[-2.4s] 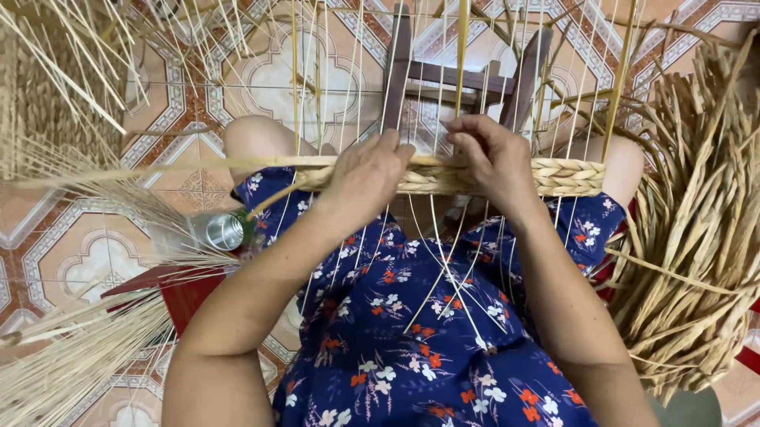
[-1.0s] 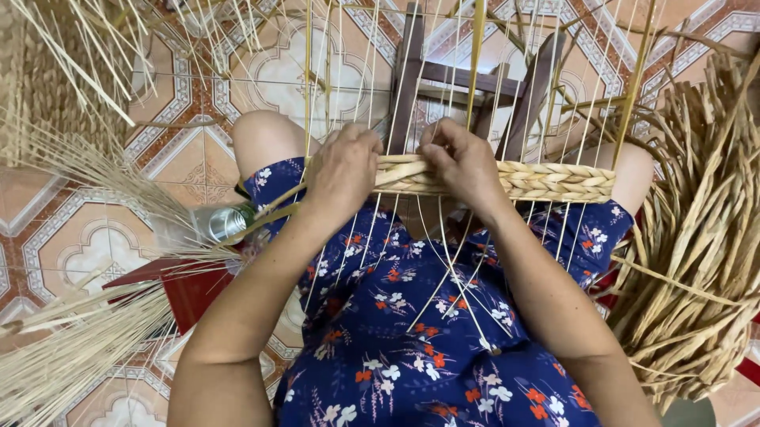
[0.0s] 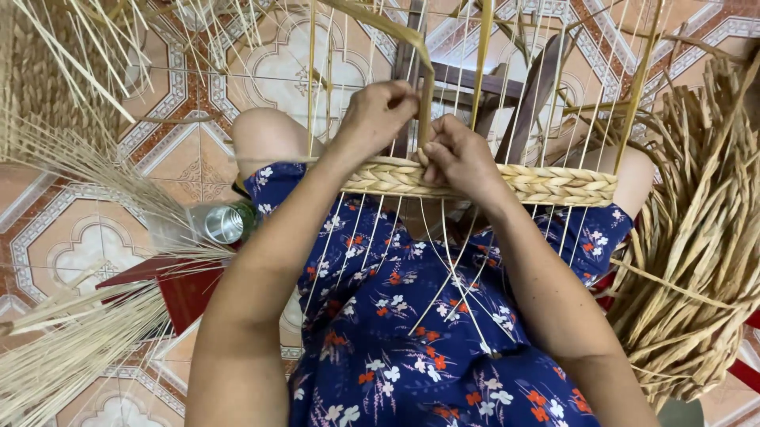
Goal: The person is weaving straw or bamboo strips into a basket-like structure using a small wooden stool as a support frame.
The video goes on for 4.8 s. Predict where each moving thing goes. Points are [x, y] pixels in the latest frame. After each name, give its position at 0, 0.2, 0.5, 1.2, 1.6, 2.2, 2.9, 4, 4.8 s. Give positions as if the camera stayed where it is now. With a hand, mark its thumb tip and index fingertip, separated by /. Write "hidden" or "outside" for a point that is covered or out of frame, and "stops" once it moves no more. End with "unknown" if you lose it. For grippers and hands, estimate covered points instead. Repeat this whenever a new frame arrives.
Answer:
yellow basket frame with woven straw band: [463, 181] [464, 181] [464, 179] [470, 180] [470, 180] [466, 174] [462, 177] [470, 165] [468, 161]
long flat dried straw strip: hidden hidden hidden hidden hidden hidden hidden [712, 234] [549, 154]
left hand: [411, 109]/[419, 109] [391, 78]/[415, 101] [410, 150]/[386, 87] [387, 143]/[376, 130] [390, 129]/[392, 135] [358, 153]/[345, 144] [414, 138]/[401, 120] [420, 126]/[415, 125] [357, 106]/[359, 102]
right hand: [425, 144]/[427, 143] [413, 145]/[416, 149] [408, 158]/[404, 153] [393, 157]/[392, 148] [402, 144]/[405, 141] [394, 151]/[387, 147] [435, 3]/[437, 5] [706, 260]/[705, 262] unknown

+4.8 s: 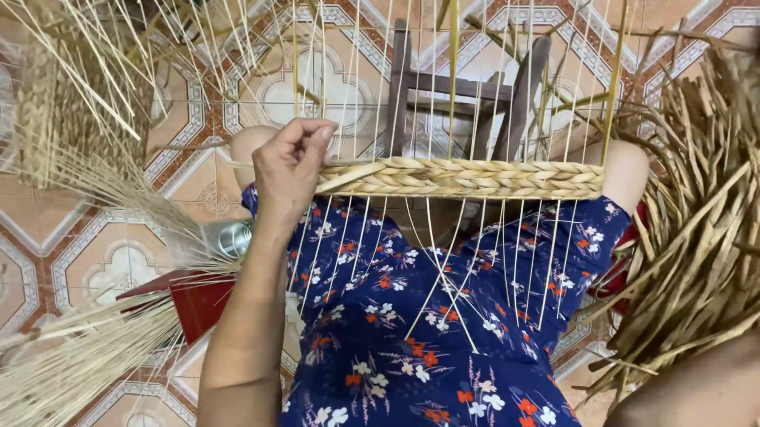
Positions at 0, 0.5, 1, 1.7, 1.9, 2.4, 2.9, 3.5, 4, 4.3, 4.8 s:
long flat dried straw strip: [505, 159] [304, 84] [176, 236] [212, 154] [212, 185] [214, 201] [228, 183] [220, 200] [225, 180] [225, 194] [206, 215]
left hand: [331, 132]/[334, 128] [360, 188]/[368, 184] [90, 244]/[120, 233] [342, 185]/[338, 139] [357, 162]/[357, 138] [357, 163]/[353, 159] [365, 175]/[360, 171] [349, 188]/[355, 171] [347, 154]/[339, 166] [347, 114]/[351, 125] [313, 171]/[297, 162]

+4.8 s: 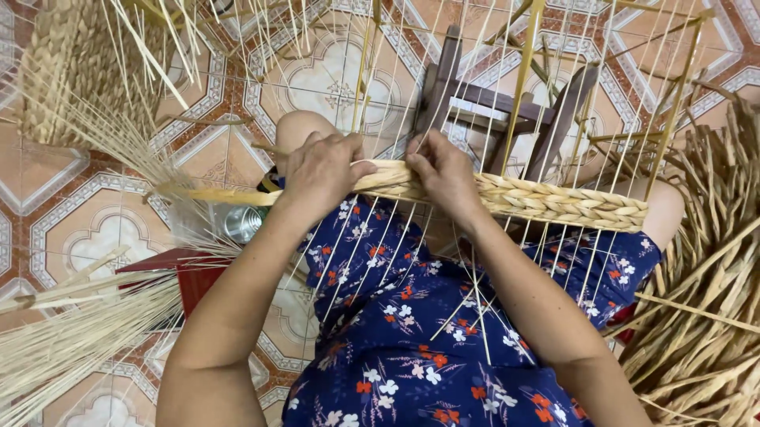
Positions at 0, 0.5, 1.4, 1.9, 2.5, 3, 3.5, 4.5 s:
yellow basket frame with woven straw band: [496, 193] [483, 192] [490, 204] [492, 210] [496, 205] [490, 206] [483, 203] [495, 209]
long flat dried straw strip: [255, 198] [266, 225] [266, 225] [266, 225] [266, 225] [266, 225] [266, 225] [279, 225]
left hand: [373, 168]/[356, 156] [357, 127]/[351, 142] [364, 156]/[365, 156] [368, 162]/[361, 165] [366, 156]/[363, 158] [356, 173]/[350, 158] [338, 173]/[333, 165] [391, 201]/[386, 181]
right hand: [410, 158]/[413, 156] [657, 152]/[669, 135] [699, 179]/[665, 183] [669, 192]/[645, 194] [671, 188]/[645, 192] [668, 188]/[643, 193] [643, 196]/[640, 194] [410, 163]/[415, 164]

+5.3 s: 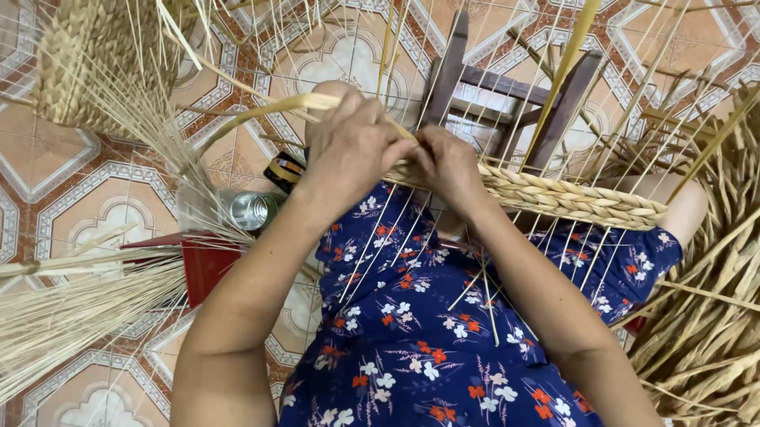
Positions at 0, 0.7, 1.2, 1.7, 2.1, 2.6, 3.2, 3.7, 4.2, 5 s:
long flat dried straw strip: [303, 101] [322, 89] [211, 41] [215, 148] [291, 155] [291, 154] [286, 200] [281, 203] [240, 164] [248, 130]
left hand: [409, 151]/[394, 137] [417, 130]/[411, 139] [353, 58]/[385, 35] [391, 161]/[375, 146] [390, 162]/[395, 142] [393, 139]/[387, 146] [391, 156]/[393, 135] [378, 170]/[381, 138] [357, 152]/[356, 143] [350, 117]/[351, 109]
right hand: [410, 150]/[417, 143] [429, 144]/[428, 131] [420, 142]/[416, 143] [421, 135]/[425, 131] [406, 159]/[406, 146] [406, 145]/[413, 135] [396, 146]/[397, 140] [403, 139]/[405, 131] [382, 156]/[384, 144] [384, 146]/[392, 142]

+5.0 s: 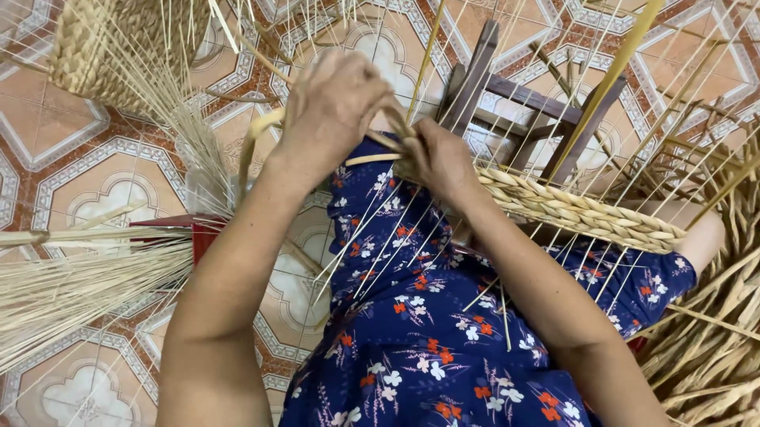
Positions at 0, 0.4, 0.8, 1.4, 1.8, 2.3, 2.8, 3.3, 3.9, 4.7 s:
long flat dried straw strip: [275, 116] [337, 77] [364, 87] [363, 77] [345, 95] [433, 73] [389, 69] [273, 75] [218, 78] [346, 108]
left hand: [379, 110]/[381, 102] [388, 116]/[410, 98] [402, 109]/[404, 114] [392, 117]/[399, 95] [395, 117]/[403, 112] [365, 120]/[373, 119] [329, 100]/[333, 102] [234, 62]/[260, 70] [213, 56]/[241, 60] [382, 154]/[382, 146]
right hand: [405, 143]/[413, 140] [427, 133]/[431, 123] [430, 132]/[433, 121] [422, 123]/[436, 113] [406, 125]/[405, 124] [426, 133]/[423, 121] [448, 125]/[440, 118] [399, 129]/[392, 115] [378, 142]/[377, 127] [420, 138]/[413, 130]

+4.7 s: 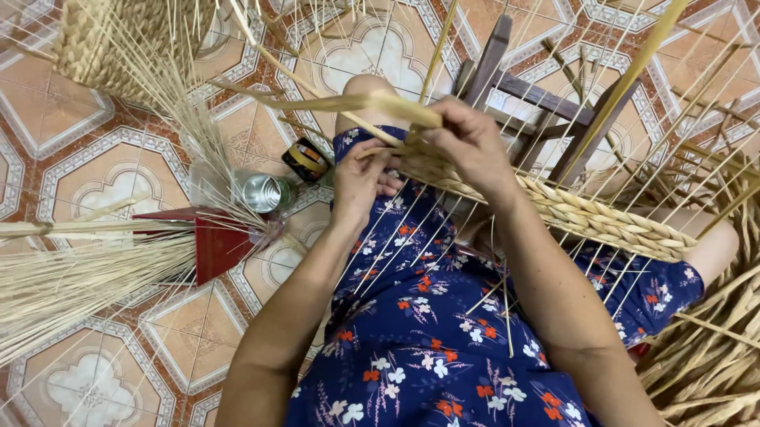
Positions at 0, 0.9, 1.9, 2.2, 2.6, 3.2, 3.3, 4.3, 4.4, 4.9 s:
long flat dried straw strip: [350, 103] [310, 109] [359, 54] [353, 79] [334, 196] [331, 203] [332, 203] [345, 147] [348, 148] [343, 138]
left hand: [385, 151]/[385, 143] [390, 151]/[393, 144] [389, 128]/[390, 129] [401, 125]/[394, 125] [407, 126]/[412, 127] [396, 140]/[402, 121] [401, 147]/[414, 122] [431, 136]/[434, 131] stops
right hand: [425, 136]/[419, 128] [399, 146]/[400, 134] [428, 120]/[419, 128] [423, 138]/[418, 129] [449, 144]/[446, 114] [427, 131]/[430, 123] [432, 133]/[434, 125] [449, 187]/[443, 162] [449, 199]/[439, 172] [469, 131]/[469, 109]

